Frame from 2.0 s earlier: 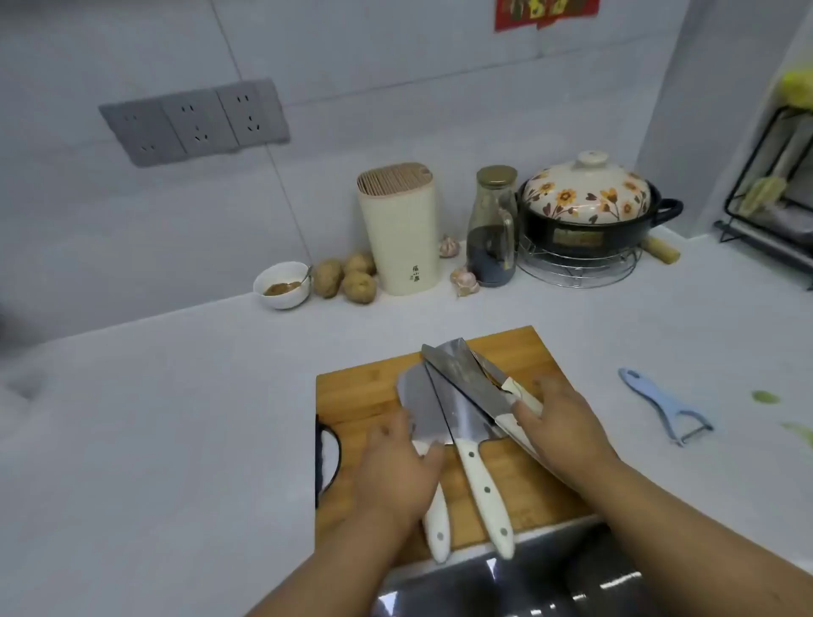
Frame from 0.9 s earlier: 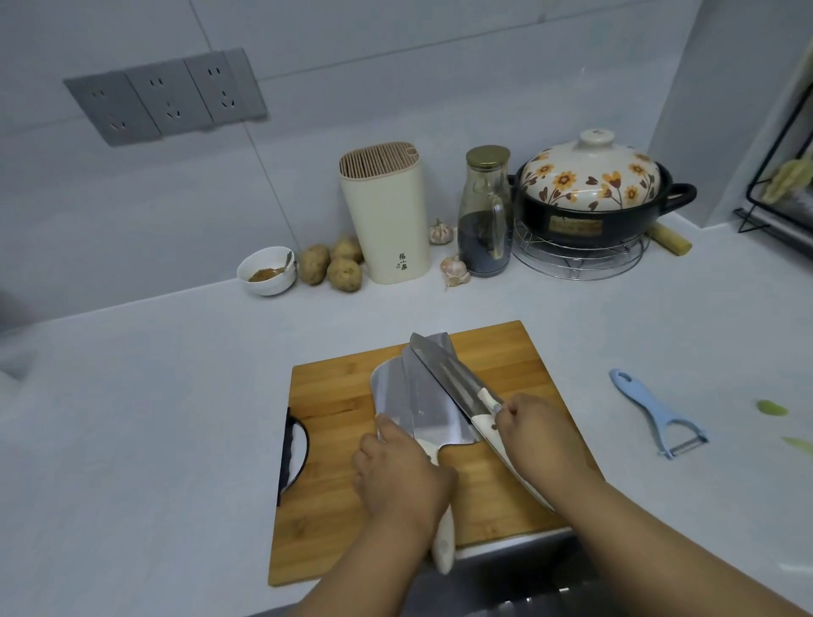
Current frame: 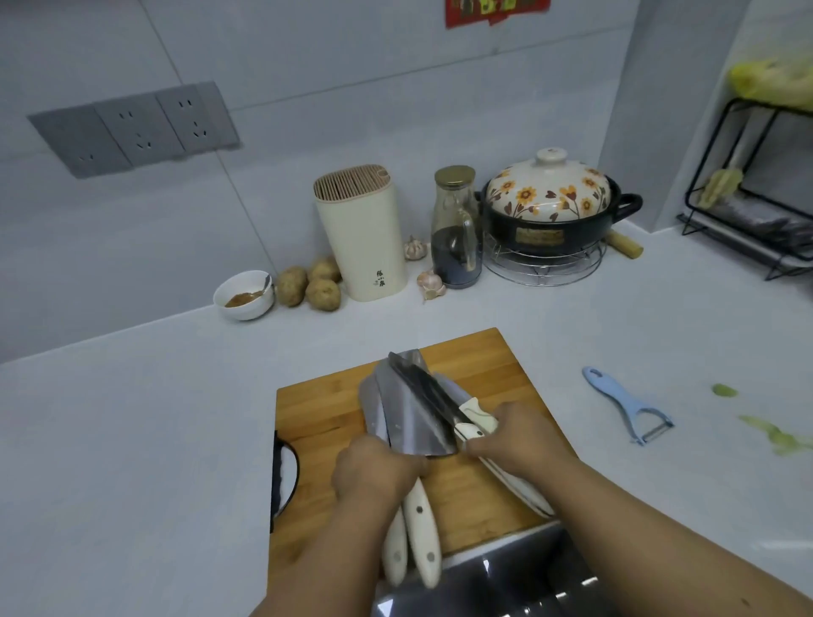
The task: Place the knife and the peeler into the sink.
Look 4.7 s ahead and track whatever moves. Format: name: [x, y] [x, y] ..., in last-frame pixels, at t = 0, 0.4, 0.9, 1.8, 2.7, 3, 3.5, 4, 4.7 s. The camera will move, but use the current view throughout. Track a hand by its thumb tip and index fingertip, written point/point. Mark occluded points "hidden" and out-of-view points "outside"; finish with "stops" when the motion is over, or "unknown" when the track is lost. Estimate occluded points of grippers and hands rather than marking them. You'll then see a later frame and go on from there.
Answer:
pair of white-handled cleavers: [406, 452] [412, 435] [606, 443] hidden outside outside outside outside outside
pair of slim white-handled knives: [467, 422] [492, 409] [786, 479] hidden outside outside outside outside outside
left hand: [427, 459]/[401, 459] [434, 451]/[414, 441] [630, 458]/[602, 446] unknown
right hand: [463, 443]/[482, 437] [481, 430]/[513, 434] [753, 491]/[794, 521] unknown

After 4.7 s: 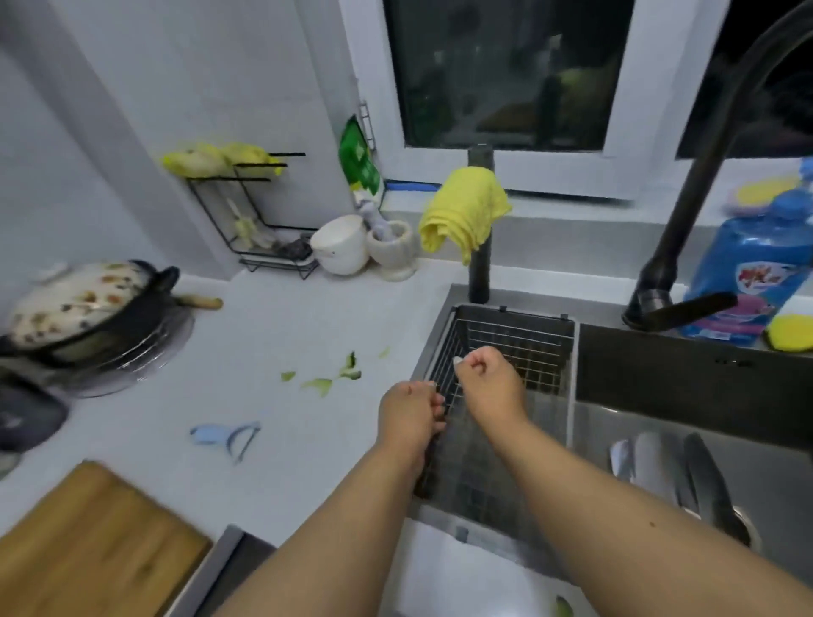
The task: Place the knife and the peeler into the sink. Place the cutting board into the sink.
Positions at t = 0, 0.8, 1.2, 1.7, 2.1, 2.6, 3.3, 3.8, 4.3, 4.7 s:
light blue peeler: [226, 436] [216, 433] [319, 400] [669, 434] [683, 503] hidden hidden hidden hidden hidden
wooden cutting board: [89, 553] [89, 553] [89, 553] [89, 553] [89, 553] [89, 553] [89, 553] outside outside [180, 523]
left hand: [431, 392]/[443, 390] [235, 447]/[235, 455] [326, 414]/[342, 410] [540, 414]/[553, 415] [602, 430]/[615, 432] [531, 406]/[539, 399] outside/[7, 606] outside outside outside
right hand: [457, 357]/[461, 370] [280, 427]/[289, 445] [341, 389]/[335, 406] [659, 438]/[643, 447] [676, 518]/[666, 512] [605, 365]/[600, 372] [148, 481]/[169, 501] [47, 532]/[119, 502] [75, 485]/[149, 489] [227, 388]/[284, 413]

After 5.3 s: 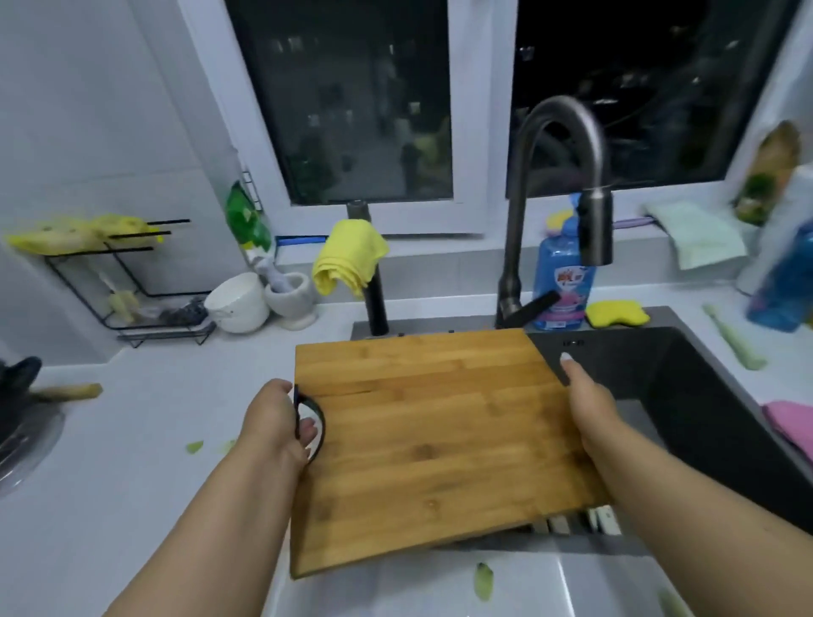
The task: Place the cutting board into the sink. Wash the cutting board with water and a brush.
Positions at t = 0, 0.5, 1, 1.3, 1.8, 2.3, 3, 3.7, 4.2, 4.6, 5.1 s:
wooden cutting board: [438, 439] [604, 407] [635, 413] [617, 433] [601, 458] [604, 454] [646, 408] stops
light green brush: [734, 338] [734, 338] [734, 338] [734, 338] [734, 338] [734, 338] [752, 332] [692, 315] [661, 312] [662, 317] [667, 323]
metal faucet lever: [533, 308] [533, 308] [533, 308] [533, 308] [533, 308] [533, 308] [556, 309] hidden hidden hidden hidden
left hand: [292, 385]/[306, 398] [476, 337]/[493, 354] [527, 359]/[544, 390] [520, 367]/[531, 415] [505, 415]/[538, 447] [525, 405]/[511, 435] [576, 313]/[568, 298] [568, 293]/[564, 296] [564, 292]/[567, 293] [557, 294]/[559, 304] [558, 292]/[563, 300]
right hand: [566, 347]/[559, 385] [697, 376]/[681, 412] [730, 385]/[714, 424] [714, 408]/[707, 445] [688, 421]/[673, 469] [628, 394]/[620, 426] [743, 356]/[747, 358] [697, 302]/[711, 306] [682, 297]/[667, 301] [685, 301]/[669, 302] [687, 306]/[671, 308]

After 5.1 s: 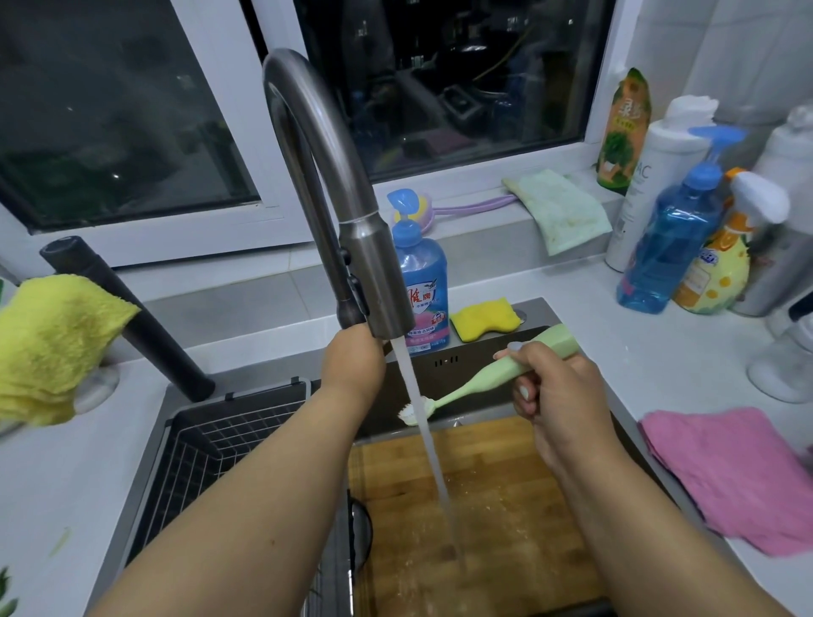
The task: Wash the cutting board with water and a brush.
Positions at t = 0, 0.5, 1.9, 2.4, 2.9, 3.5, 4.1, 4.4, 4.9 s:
light green brush: [493, 374] [492, 376] [497, 245] [482, 233] [518, 308] [501, 502] [443, 512] [451, 493] [393, 481]
right hand: [512, 349]/[494, 355] [510, 352]/[491, 358] [513, 242]/[503, 249] [497, 227]/[484, 237] [539, 309]/[530, 296] [535, 469]/[507, 489] [451, 524]/[445, 494] [462, 525]/[458, 472] [409, 518]/[402, 459]

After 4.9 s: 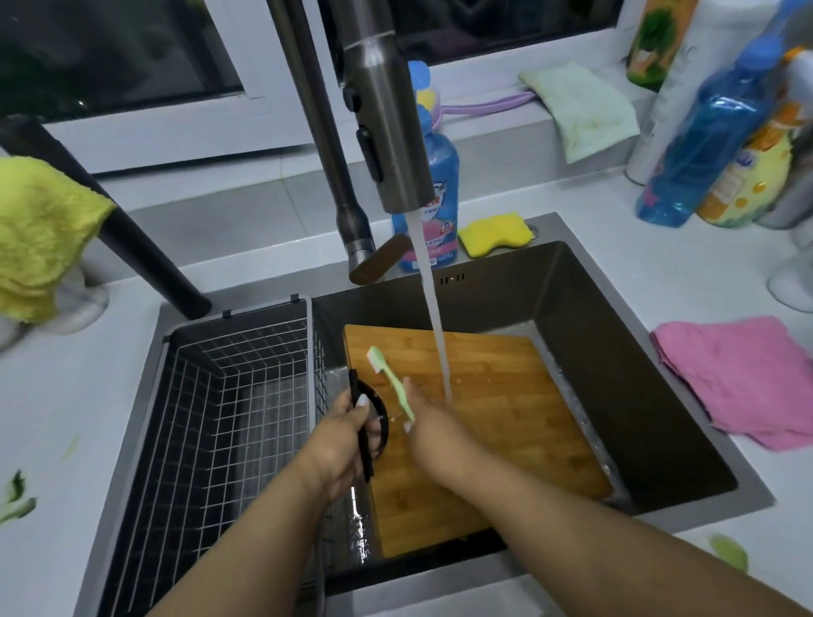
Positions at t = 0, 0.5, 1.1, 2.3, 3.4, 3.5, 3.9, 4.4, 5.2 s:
wooden cutting board: [467, 430] [457, 435] [457, 431] [471, 404] [468, 397] [468, 397] [458, 394] [448, 400] [437, 398]
light green brush: [399, 392] [418, 369] [463, 378] [445, 426] [511, 440] [515, 429] [515, 398] [495, 383] [463, 351]
left hand: [366, 397]/[382, 394] [364, 402]/[373, 407] [368, 386]/[370, 418] [353, 358]/[378, 375] [347, 354]/[364, 374] [347, 352]/[364, 373] [342, 344]/[367, 362] [353, 362]/[369, 377] [351, 354]/[367, 366]
right hand: [416, 425]/[407, 372] [426, 400]/[424, 356] [470, 398]/[471, 365] [459, 436]/[459, 435] [523, 454]/[521, 445] [537, 446]/[532, 431] [542, 421]/[538, 398] [506, 407]/[506, 402] [475, 364]/[471, 344]

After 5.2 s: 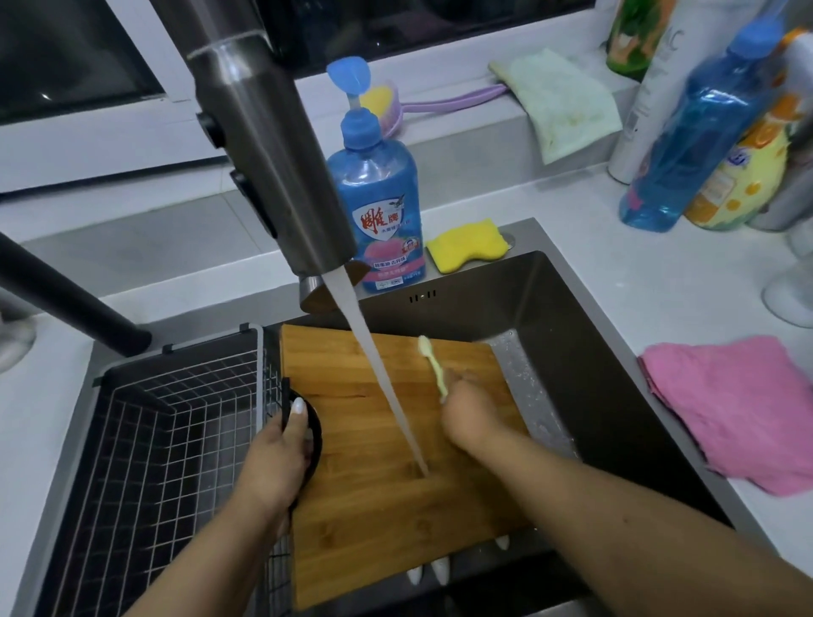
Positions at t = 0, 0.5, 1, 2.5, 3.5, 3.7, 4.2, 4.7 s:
wooden cutting board: [400, 452] [399, 449] [401, 448] [404, 454] [407, 452] [418, 448] [421, 438] [423, 434]
light green brush: [438, 375] [463, 372] [359, 382] [461, 386] [473, 434] [383, 495] [444, 503] [492, 497]
left hand: [304, 397]/[326, 406] [296, 390]/[324, 406] [295, 395]/[331, 423] [295, 399]/[330, 423] [284, 397]/[310, 412] [290, 406]/[323, 418] [289, 400]/[316, 417] [295, 407]/[322, 424]
right hand: [451, 391]/[447, 367] [480, 389]/[478, 378] [383, 422]/[374, 380] [467, 404]/[465, 397] [491, 451]/[486, 445] [413, 538]/[383, 483] [476, 530]/[444, 492] [527, 530]/[487, 495]

